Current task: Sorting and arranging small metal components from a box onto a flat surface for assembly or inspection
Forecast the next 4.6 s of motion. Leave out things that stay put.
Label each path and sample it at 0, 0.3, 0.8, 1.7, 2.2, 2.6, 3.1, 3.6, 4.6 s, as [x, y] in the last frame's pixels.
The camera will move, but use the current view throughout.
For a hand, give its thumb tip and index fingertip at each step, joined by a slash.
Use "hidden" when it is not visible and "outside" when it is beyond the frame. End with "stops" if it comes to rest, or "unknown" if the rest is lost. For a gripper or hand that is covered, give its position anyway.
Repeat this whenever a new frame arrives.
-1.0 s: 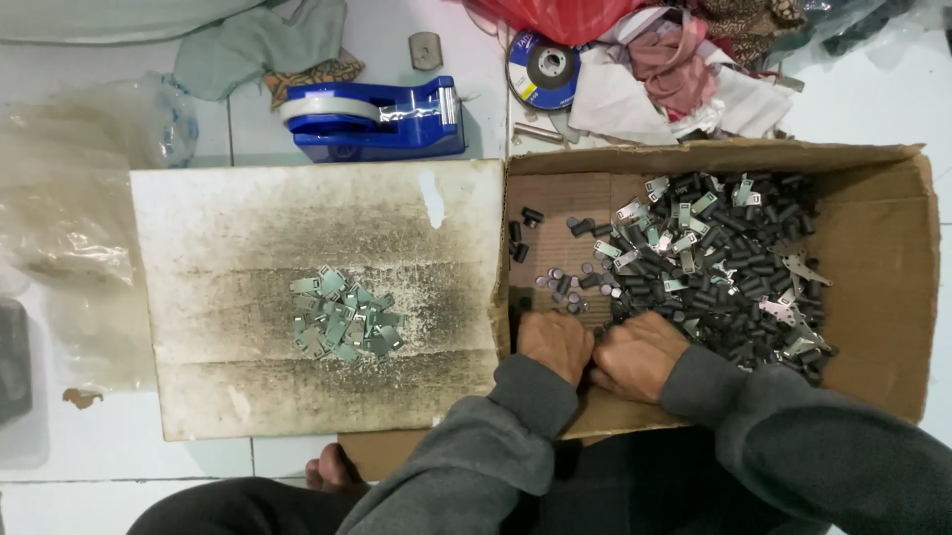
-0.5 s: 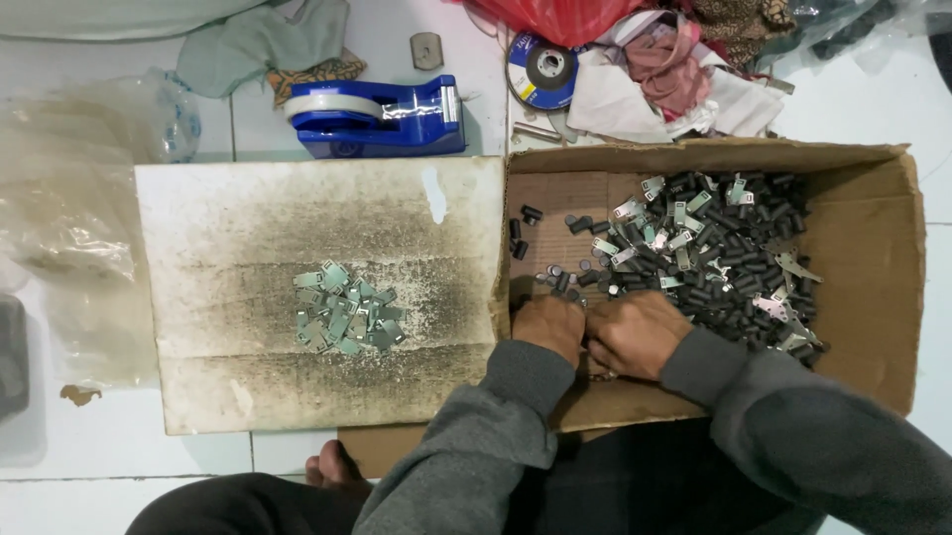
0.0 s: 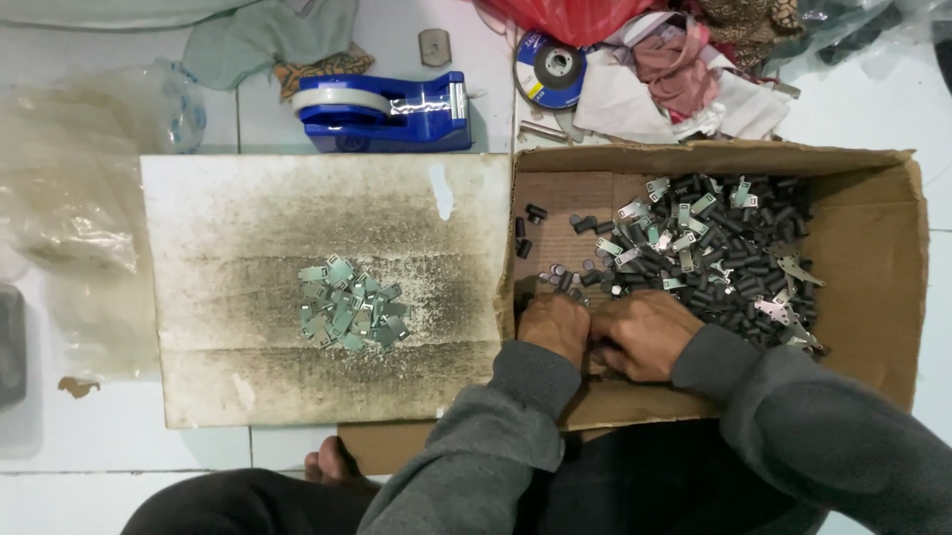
small silver metal clip: hidden hidden hidden hidden [702, 276] [711, 302] [656, 302] hidden hidden
small bunch of flat metal clips: hidden hidden hidden hidden [590, 307] [626, 309] [638, 316] [617, 337] [599, 331]
left hand: [548, 308]/[558, 332] [549, 305]/[558, 331] [572, 340]/[566, 350] [590, 323]/[582, 316] [600, 303]/[597, 291] [638, 310]/[629, 288] [648, 321]/[639, 309] [617, 338]/[618, 326] [584, 346]/[589, 337]
right hand: [601, 357]/[609, 343] [587, 359]/[604, 359] [644, 295]/[635, 287] [631, 284]/[626, 243] [718, 275]/[714, 238] [720, 293]/[703, 258] [661, 313]/[654, 283] [663, 287]/[659, 279] [660, 243]/[657, 227]

